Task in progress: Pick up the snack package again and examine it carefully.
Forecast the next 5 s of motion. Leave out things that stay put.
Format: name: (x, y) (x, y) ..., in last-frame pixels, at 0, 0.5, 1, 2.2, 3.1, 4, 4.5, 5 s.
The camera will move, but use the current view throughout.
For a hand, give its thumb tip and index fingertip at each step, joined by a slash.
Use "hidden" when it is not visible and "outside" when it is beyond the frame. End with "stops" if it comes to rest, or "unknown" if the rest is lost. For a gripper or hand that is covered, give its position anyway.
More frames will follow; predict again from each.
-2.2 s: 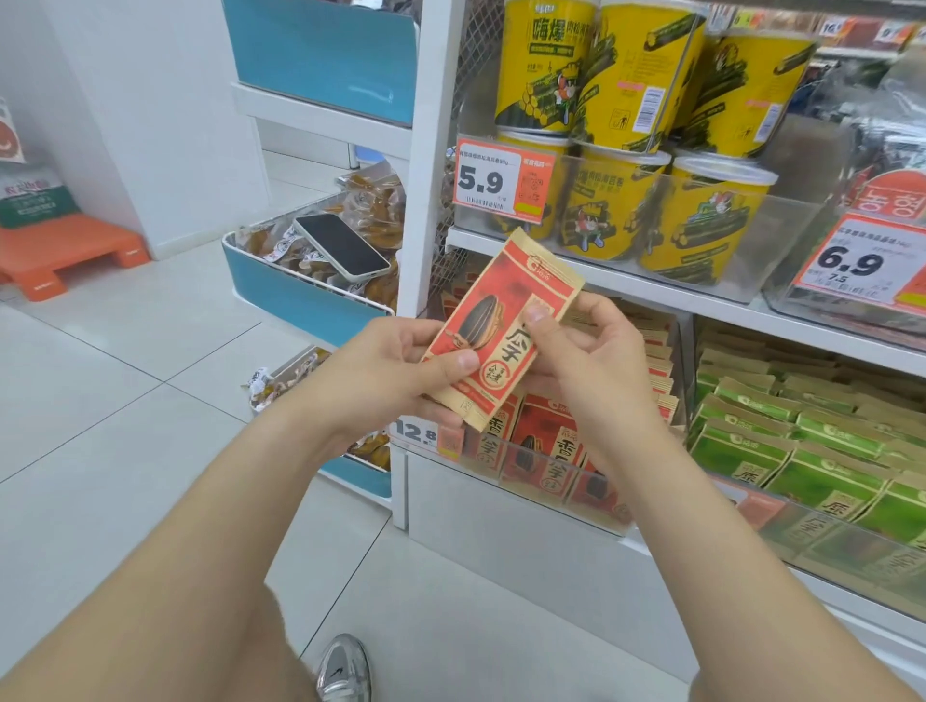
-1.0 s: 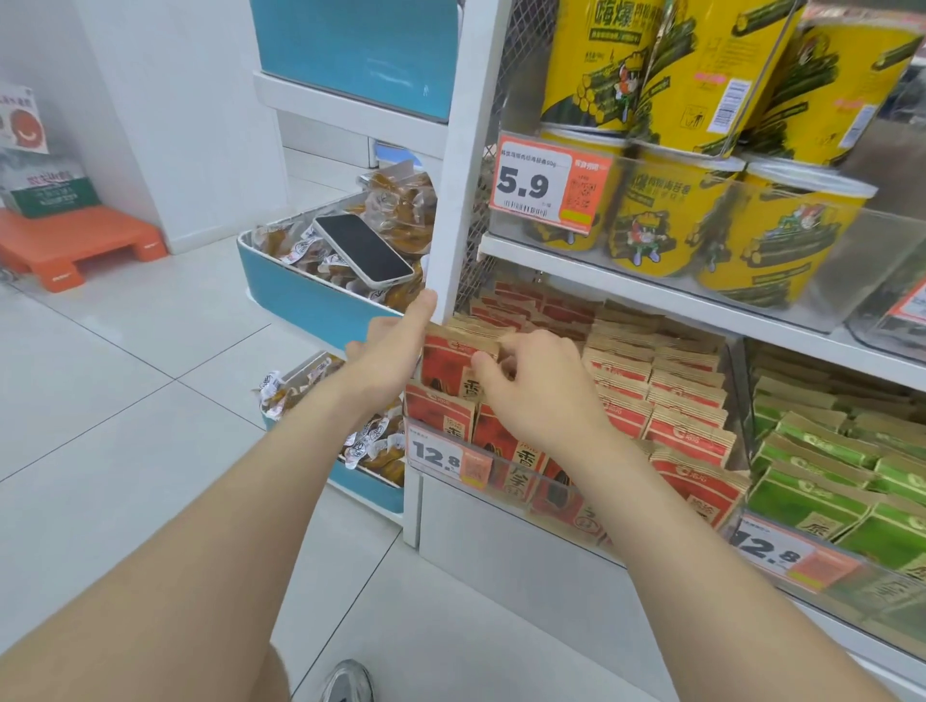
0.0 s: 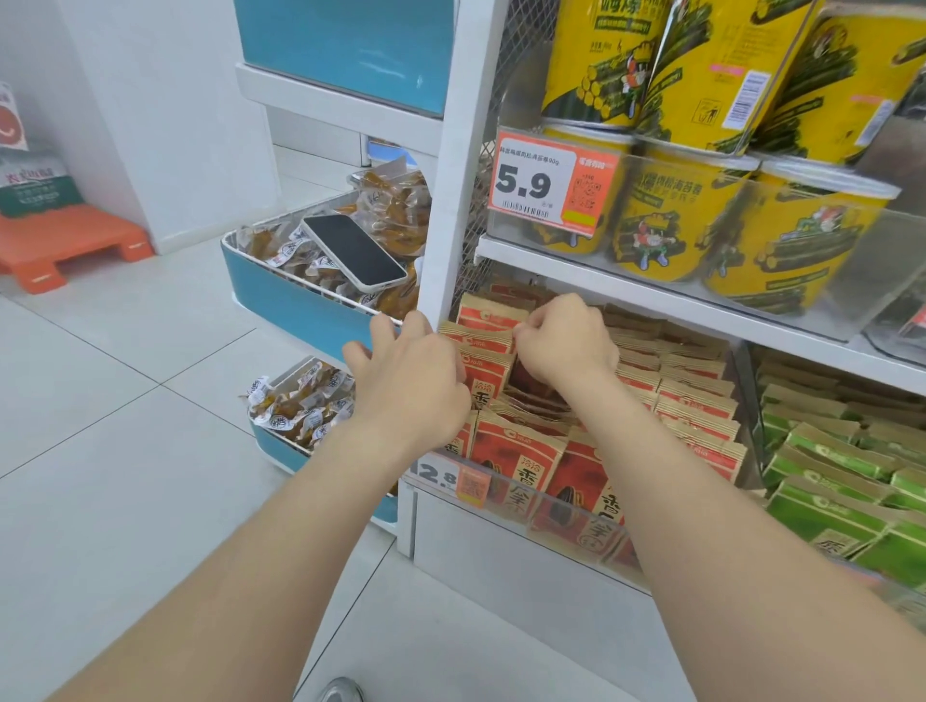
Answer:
red sunflower seed packet: (491, 320) (480, 319) (483, 333) (548, 332) (682, 462) (652, 461) (648, 424) (703, 359)
left hand: (437, 372)/(458, 377) (435, 394)/(471, 386) (442, 356)/(447, 383) (482, 255)/(470, 243) (707, 342)/(694, 360) (636, 352)/(663, 380) (636, 364)/(640, 373) (714, 407)/(693, 415)
right hand: (526, 328)/(525, 345) (522, 357)/(511, 321) (510, 353)/(504, 328) (594, 300)/(573, 307) (664, 394)/(702, 396) (660, 419)/(656, 398) (662, 384)/(668, 423) (715, 356)/(703, 370)

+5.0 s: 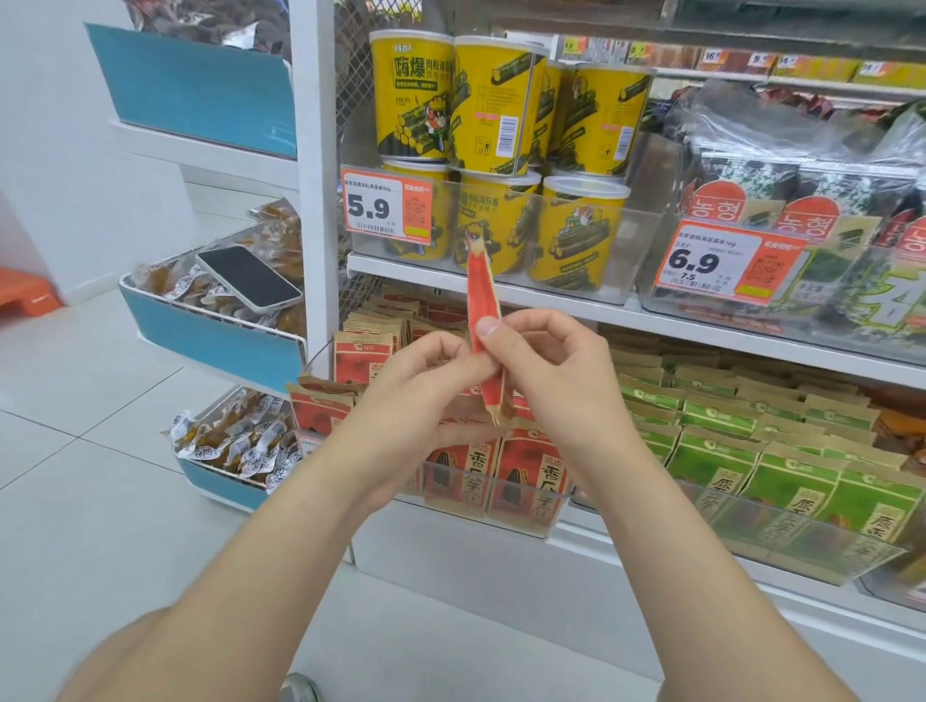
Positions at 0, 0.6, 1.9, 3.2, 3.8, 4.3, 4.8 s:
red sunflower seed packet: (485, 326) (462, 296) (462, 401) (482, 390) (490, 402) (485, 322) (479, 318)
left hand: (494, 359)/(486, 368) (470, 341)/(480, 394) (471, 354)/(453, 331) (447, 324)/(468, 326) (454, 339)/(469, 338) (470, 340)/(475, 378) (463, 344)/(481, 369)
right hand: (486, 321)/(493, 335) (492, 353)/(482, 364) (486, 346)/(466, 367) (504, 339)/(502, 313) (485, 327)/(468, 340) (487, 308)/(490, 358) (493, 327)/(462, 374)

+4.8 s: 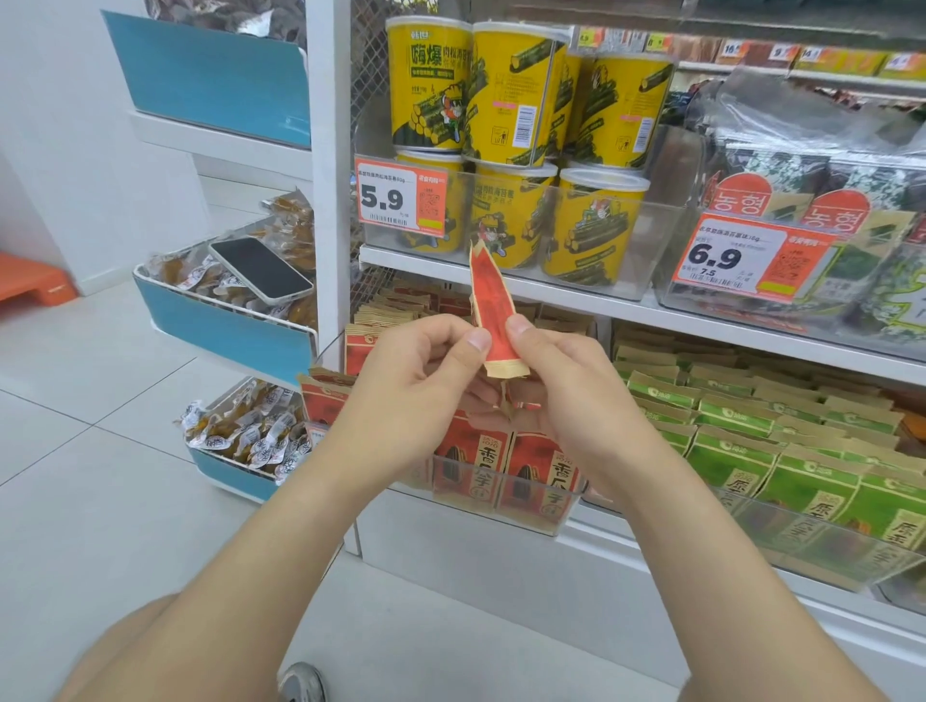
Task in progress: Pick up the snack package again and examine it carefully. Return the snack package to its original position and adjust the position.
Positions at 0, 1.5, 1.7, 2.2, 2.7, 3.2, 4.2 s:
red sunflower seed packet: (493, 311) (493, 364) (474, 361) (456, 403) (466, 359) (505, 331) (435, 342)
left hand: (477, 337)/(494, 363) (442, 331)/(488, 341) (423, 318)/(467, 336) (426, 304)/(471, 344) (434, 310)/(456, 324) (487, 348)/(507, 371) (404, 307)/(431, 326)
right hand: (508, 321)/(475, 368) (478, 346)/(491, 323) (504, 319)/(484, 329) (493, 320)/(461, 363) (501, 332)/(479, 342) (539, 311)/(511, 336) (458, 311)/(440, 314)

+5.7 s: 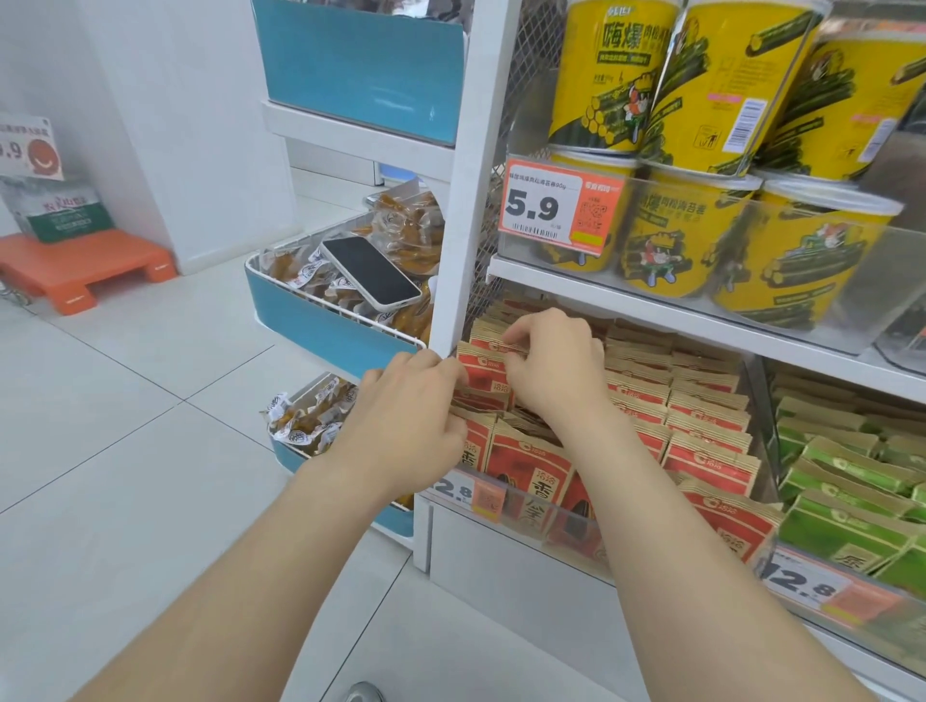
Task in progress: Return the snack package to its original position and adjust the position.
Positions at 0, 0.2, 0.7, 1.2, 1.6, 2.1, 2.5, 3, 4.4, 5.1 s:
red sunflower seed packet: (483, 376) (482, 376) (479, 405) hidden hidden hidden hidden hidden hidden hidden
red sunflower seed packet: hidden (493, 339) (491, 347) (673, 367) (677, 457) (696, 468) (683, 466) (643, 440) (706, 371) (684, 378)
left hand: (451, 408)/(466, 375) (452, 409)/(473, 371) (448, 408)/(475, 380) (520, 366)/(543, 360) (629, 387)/(645, 399) (729, 367)/(711, 407) (680, 380)/(684, 421) (661, 365)/(618, 348) (700, 361)/(680, 370) (659, 354)/(663, 375)
right hand: (513, 351)/(501, 342) (499, 352)/(517, 348) (516, 310)/(519, 323) (763, 280)/(753, 311) (776, 371)/(724, 395) (723, 414)/(712, 432) (723, 408)/(703, 425) (682, 442)/(652, 424) (716, 435)/(704, 430) (704, 448)/(708, 450)

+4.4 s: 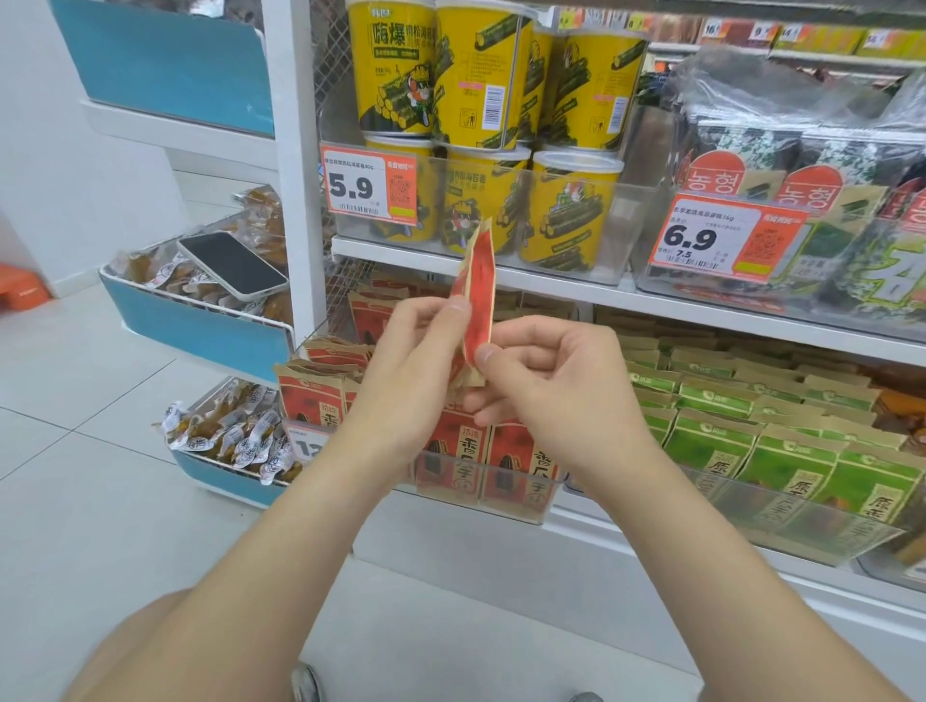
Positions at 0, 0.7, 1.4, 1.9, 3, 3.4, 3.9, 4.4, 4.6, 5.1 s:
red sunflower seed packet: (473, 307) (459, 315) (480, 346) (487, 365) (494, 295) (497, 304) (500, 343) (460, 406) (461, 406) (515, 348)
left hand: (462, 298)/(464, 311) (438, 298)/(456, 317) (445, 298)/(450, 326) (471, 307)/(479, 332) (478, 335)/(489, 381) (476, 335)/(491, 377) (479, 372)/(499, 336) (426, 308)/(473, 329) (426, 305)/(479, 325) (494, 364)/(484, 344)
right hand: (484, 355)/(479, 354) (474, 367)/(476, 367) (495, 349)/(512, 295) (493, 321)/(486, 327) (497, 303)/(501, 385) (507, 314)/(488, 383) (502, 346)/(557, 281) (506, 332)/(494, 344) (506, 328)/(486, 340) (548, 312)/(526, 329)

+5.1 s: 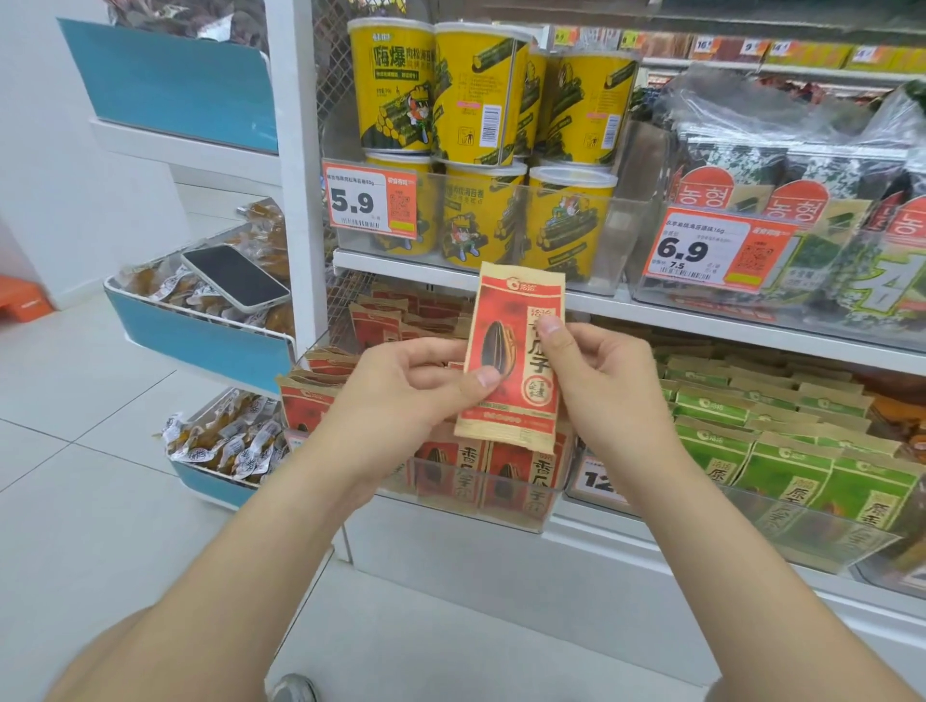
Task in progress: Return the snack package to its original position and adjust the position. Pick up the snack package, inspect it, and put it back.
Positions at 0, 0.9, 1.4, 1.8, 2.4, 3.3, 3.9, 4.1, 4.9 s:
red sunflower seed packet: (514, 358) (479, 330) (481, 358) (468, 281) (375, 282) (337, 376) (332, 386) (337, 388) (346, 373)
red sunflower seed packet: hidden hidden hidden hidden hidden hidden (340, 348) (342, 348) (366, 326)
left hand: (493, 374)/(483, 354) (470, 333)/(463, 333) (442, 325)/(467, 339) (292, 354)/(319, 331) (311, 368)/(331, 333) (306, 390)/(327, 388) (287, 359)/(327, 344) (301, 365)/(344, 369) (323, 371)/(351, 359)
right hand: (546, 323)/(524, 339) (501, 333)/(491, 345) (480, 325)/(504, 306) (487, 276)/(510, 289) (392, 281)/(412, 285) (367, 368)/(367, 356) (355, 338)/(383, 348) (371, 335)/(376, 355) (380, 341)/(385, 331)

